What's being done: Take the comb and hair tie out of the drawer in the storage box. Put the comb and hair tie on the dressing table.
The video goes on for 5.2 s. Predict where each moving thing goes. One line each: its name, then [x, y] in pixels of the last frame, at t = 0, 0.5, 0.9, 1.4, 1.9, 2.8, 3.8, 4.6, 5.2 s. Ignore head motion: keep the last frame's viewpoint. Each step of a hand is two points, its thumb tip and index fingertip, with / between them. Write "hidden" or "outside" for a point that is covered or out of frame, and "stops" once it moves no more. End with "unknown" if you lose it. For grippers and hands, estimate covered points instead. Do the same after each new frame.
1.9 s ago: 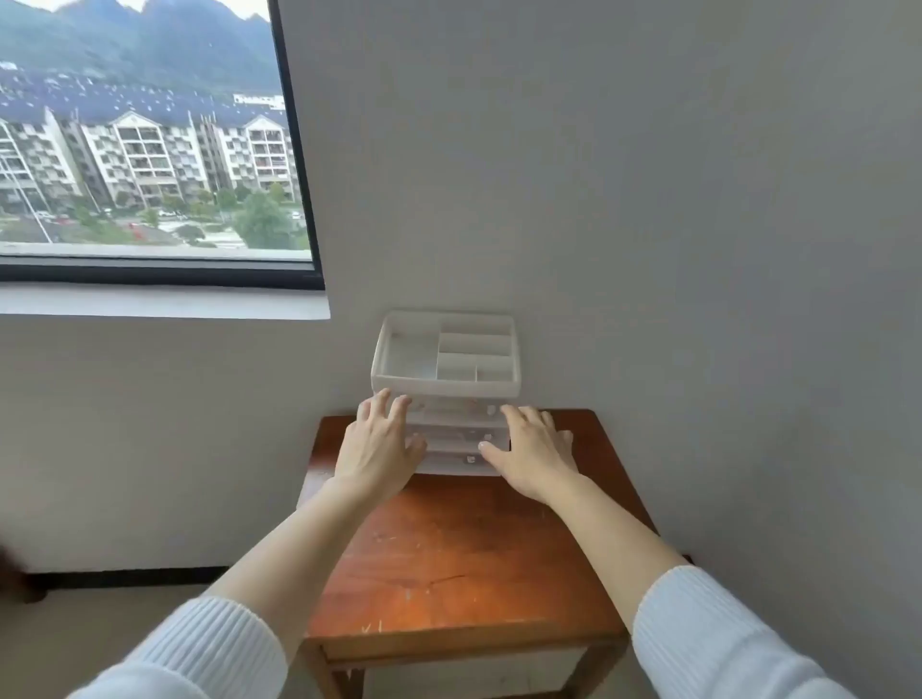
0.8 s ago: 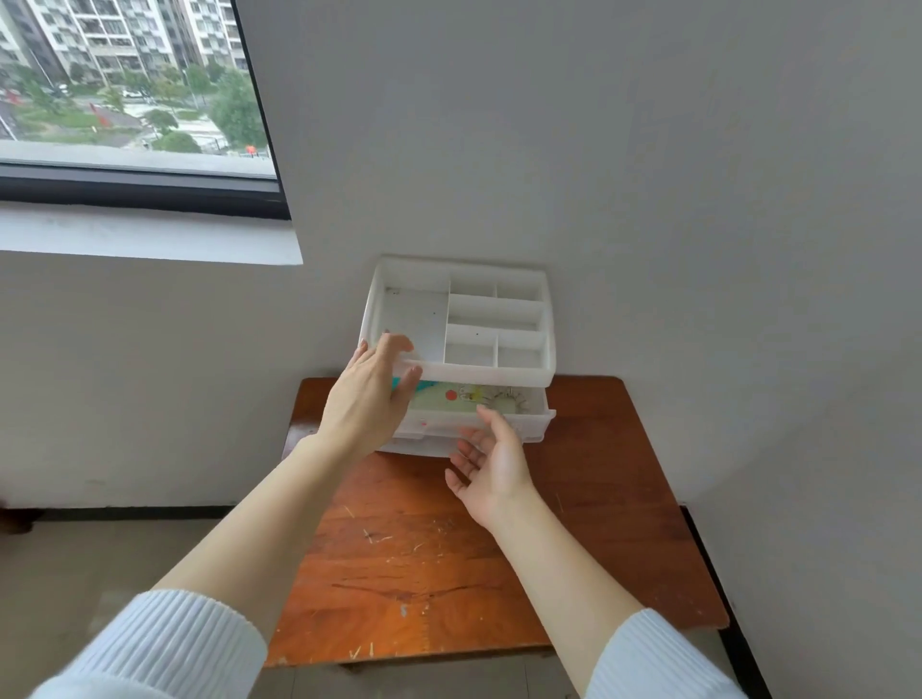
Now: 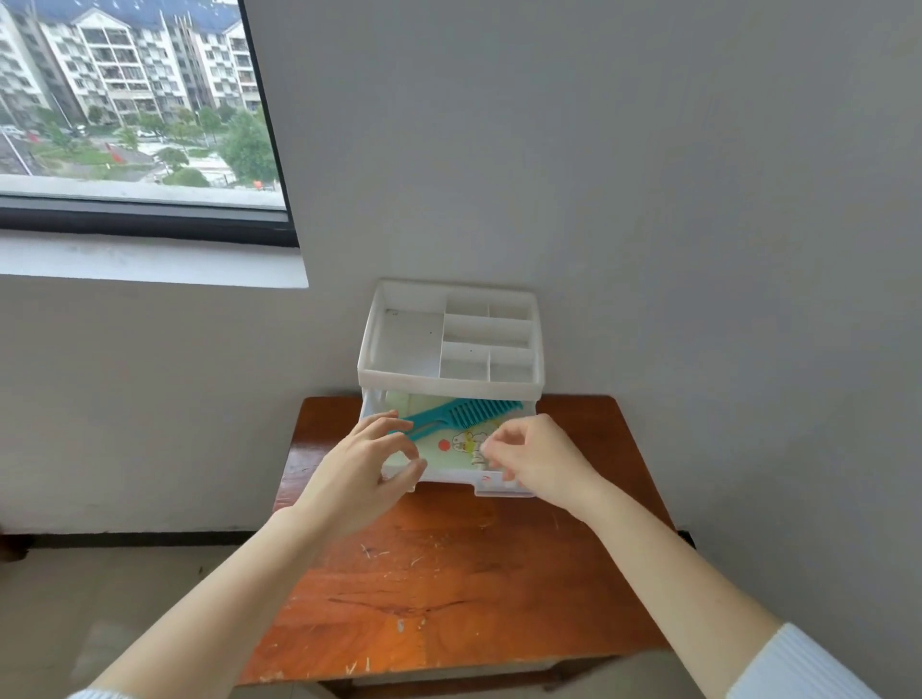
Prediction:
beige scrunchie: [487, 453] [487, 453] [485, 447] [489, 428] [490, 407] hidden hidden hidden hidden
thin yellow hair tie: [473, 444] [473, 444] [473, 444] [490, 434] [497, 419] hidden hidden hidden hidden
left hand: [421, 460]/[417, 463] [419, 442]/[421, 434] [409, 430]/[414, 420] [411, 424]/[418, 419] [399, 419]/[401, 415] unknown
right hand: [483, 445]/[480, 458] [491, 439]/[482, 437] [497, 441]/[494, 438] [502, 422]/[505, 429] [495, 392]/[498, 405] unknown

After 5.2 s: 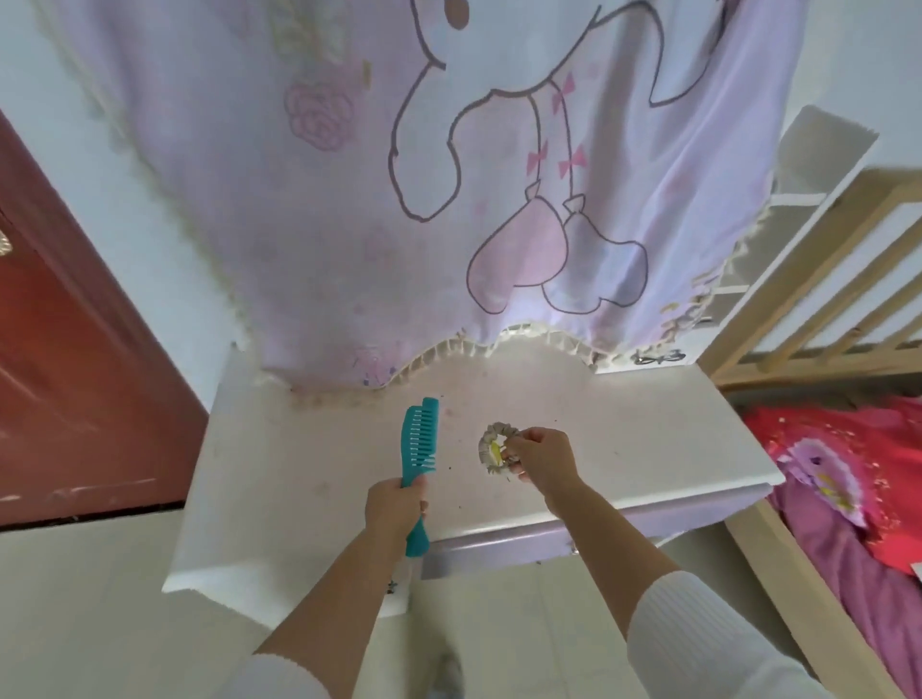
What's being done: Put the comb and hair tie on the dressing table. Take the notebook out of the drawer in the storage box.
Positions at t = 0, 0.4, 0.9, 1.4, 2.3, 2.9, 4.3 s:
teal wide-tooth comb: [415, 464] [411, 434] [404, 431] [396, 446] [379, 491] hidden hidden
beige scrunchie: [498, 447] [463, 419] [472, 395] [513, 432] [513, 490] hidden hidden
thin yellow hair tie: [496, 451] [458, 439] [462, 453] [462, 453] [462, 453] hidden hidden
left hand: [423, 482]/[426, 493] [414, 461]/[419, 473] [408, 456]/[405, 457] [393, 463]/[381, 464] [683, 669]/[682, 651] unknown
right hand: [515, 453]/[508, 454] [475, 436]/[468, 431] [481, 414]/[480, 418] [518, 456]/[533, 456] outside unknown

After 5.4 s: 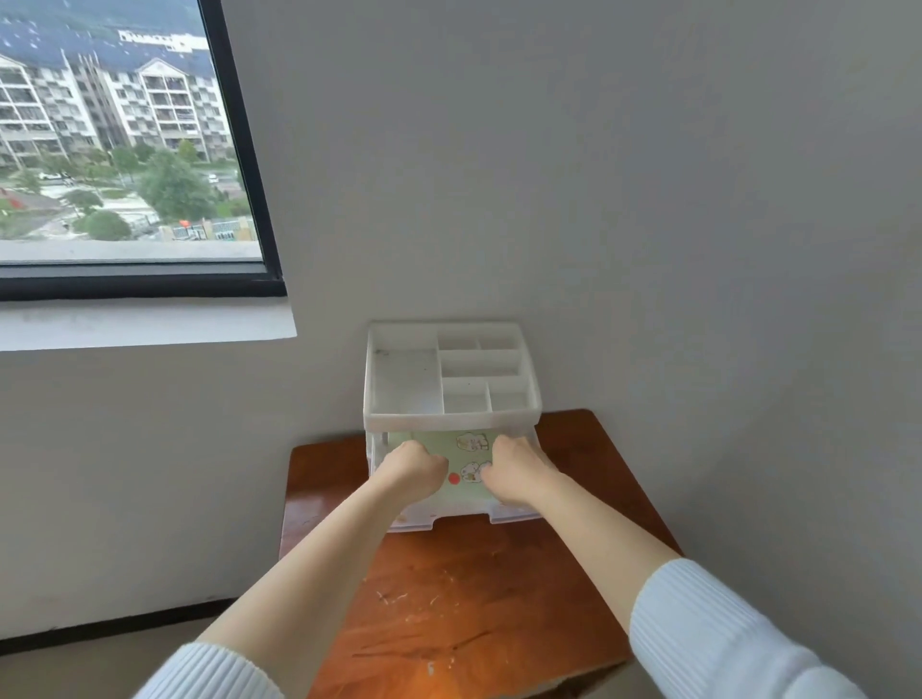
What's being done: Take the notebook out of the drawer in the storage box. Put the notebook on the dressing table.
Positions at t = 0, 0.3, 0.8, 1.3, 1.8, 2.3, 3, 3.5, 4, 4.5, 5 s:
translucent plastic drawer: [455, 486] [455, 486] [455, 486] [455, 486] [455, 486] [457, 458] [454, 432] [447, 429] [447, 429] hidden hidden
green cartoon notebook: [454, 466] [458, 462] [463, 459] [475, 453] [509, 545] [511, 544] [508, 492] [500, 524] outside hidden hidden
left hand: [431, 463]/[429, 478] [441, 459]/[447, 472] [444, 443]/[449, 452] [409, 434]/[408, 428] [379, 513]/[375, 478] [383, 475]/[373, 459] [389, 429]/[371, 430] [392, 478]/[382, 480] outside unknown
right hand: [488, 466]/[494, 466] [483, 459]/[491, 462] [491, 444]/[493, 447] [520, 447]/[517, 447] [558, 496]/[540, 504] [519, 482]/[523, 498] [507, 441]/[513, 456] [494, 454]/[494, 468] outside unknown

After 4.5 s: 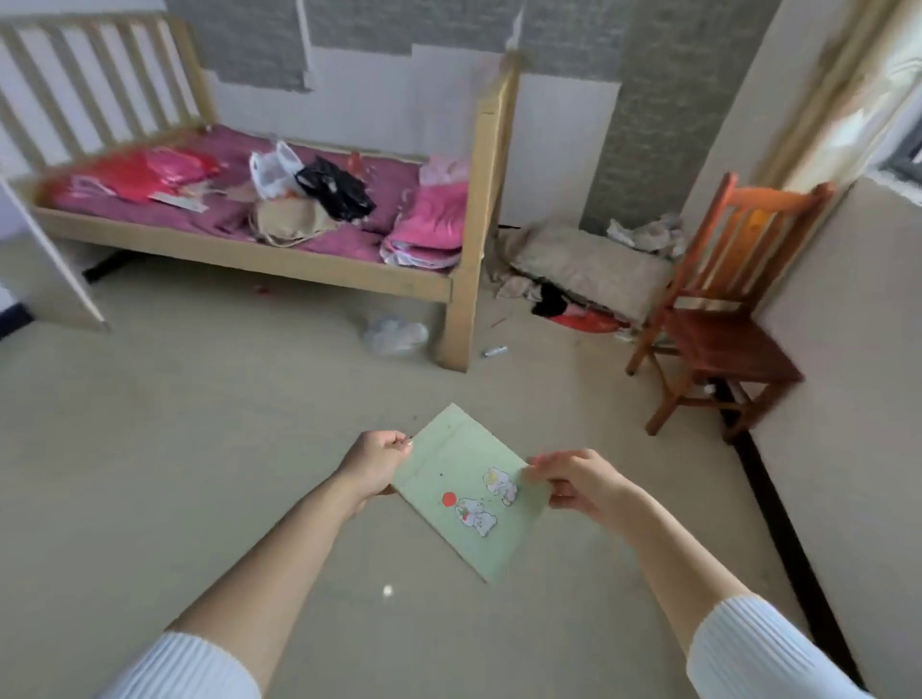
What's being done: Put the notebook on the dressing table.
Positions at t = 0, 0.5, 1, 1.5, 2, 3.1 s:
green cartoon notebook: [471, 491] [203, 309] [89, 223] outside outside outside
left hand: [408, 444]/[423, 452] [161, 313]/[166, 316] [70, 242]/[69, 242] outside outside outside
right hand: [526, 478]/[522, 472] [243, 300]/[239, 303] [119, 217]/[123, 221] outside outside outside

